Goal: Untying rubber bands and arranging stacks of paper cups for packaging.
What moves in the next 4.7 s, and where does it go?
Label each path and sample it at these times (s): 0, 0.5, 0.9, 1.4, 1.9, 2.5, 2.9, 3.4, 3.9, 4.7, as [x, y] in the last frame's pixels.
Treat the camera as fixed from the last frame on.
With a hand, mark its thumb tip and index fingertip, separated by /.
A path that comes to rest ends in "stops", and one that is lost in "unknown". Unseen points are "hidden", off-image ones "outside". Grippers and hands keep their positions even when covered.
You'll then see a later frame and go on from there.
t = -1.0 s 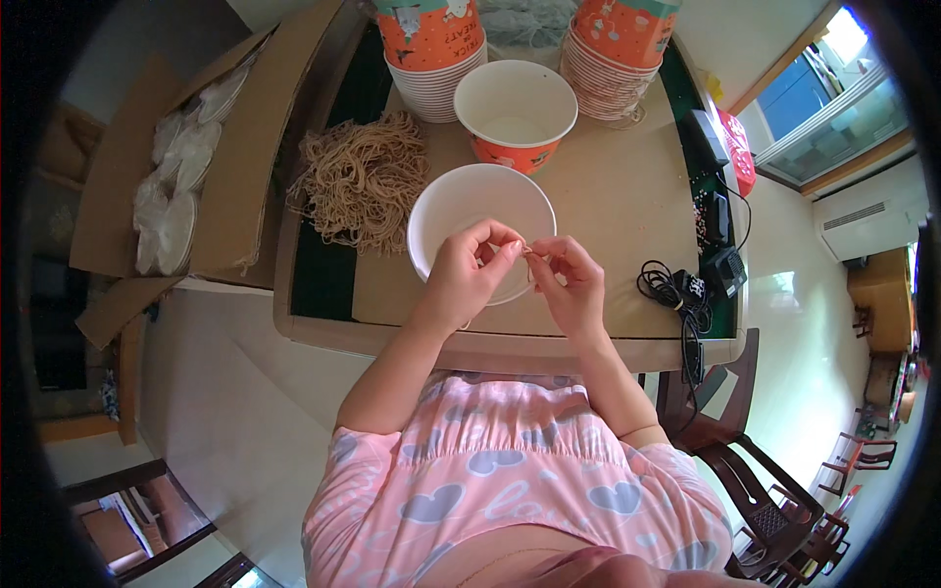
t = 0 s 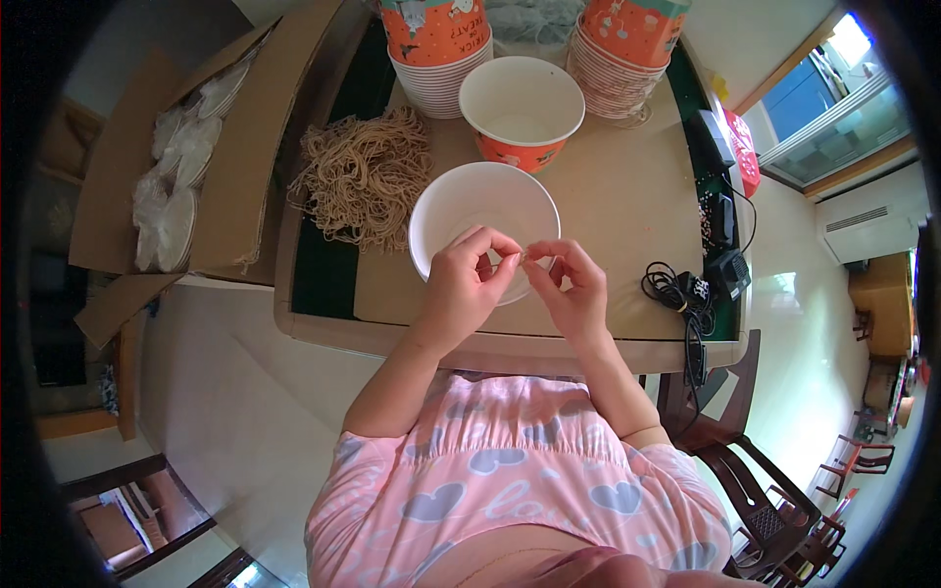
orange paper cup with white interior: [484, 229] [484, 229] [485, 229] [486, 250] [486, 248] [483, 246] [484, 247] [485, 246] [485, 252] [471, 258]
piece of beige string: [522, 257] [522, 259] [520, 257] [524, 255] [521, 256] [523, 259] [521, 259] [523, 257] [532, 255] [543, 290]
left hand: [513, 257]/[511, 253] [516, 253]/[516, 249] [508, 250]/[512, 247] [512, 255]/[518, 245] [513, 256]/[515, 243] [514, 259]/[514, 260] [515, 259]/[515, 260] [513, 252]/[509, 256] [523, 257]/[517, 257] [537, 264]/[542, 284]
right hand: [528, 264]/[534, 255] [526, 270]/[533, 261] [526, 272]/[531, 262] [534, 264]/[540, 240] [531, 267]/[539, 261] [531, 268]/[539, 264] [529, 269]/[533, 262] [527, 269]/[538, 257] [533, 267]/[540, 259] [546, 274]/[560, 247]

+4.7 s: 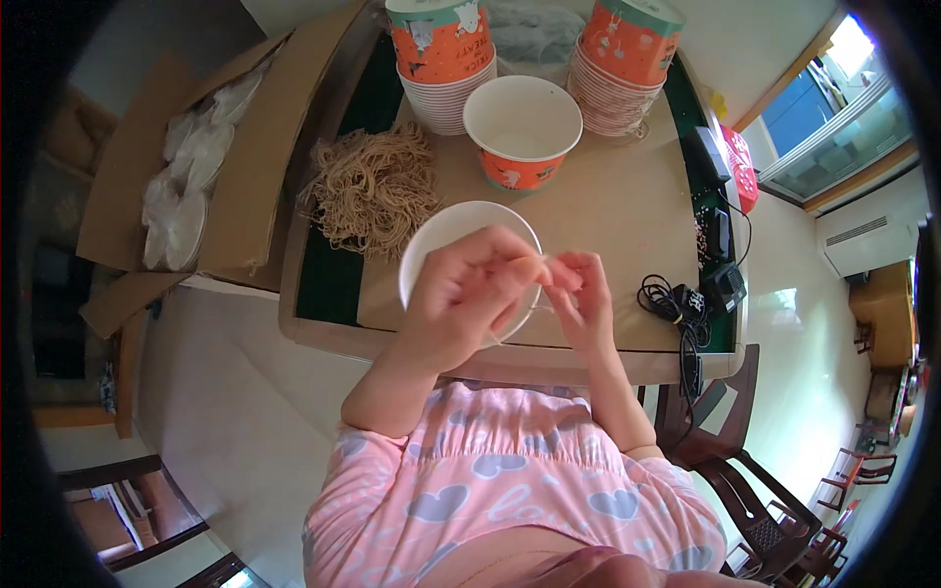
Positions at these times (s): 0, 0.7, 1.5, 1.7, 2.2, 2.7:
orange paper cup with white interior: [470, 268] [481, 263] [529, 264] [538, 260] [525, 248] [523, 249]
piece of beige string: [538, 297] [557, 247] [497, 211] [504, 216] [500, 215] [519, 230]
left hand: [529, 266]/[535, 285] [542, 257]/[545, 278] [459, 217]/[475, 233] [467, 222]/[484, 234] [463, 236]/[482, 246] [492, 262]/[510, 272]
right hand: [542, 285]/[556, 258] [556, 255]/[547, 257] [528, 203]/[531, 204] [521, 197]/[521, 196] [512, 322]/[510, 311] [523, 335]/[512, 325]

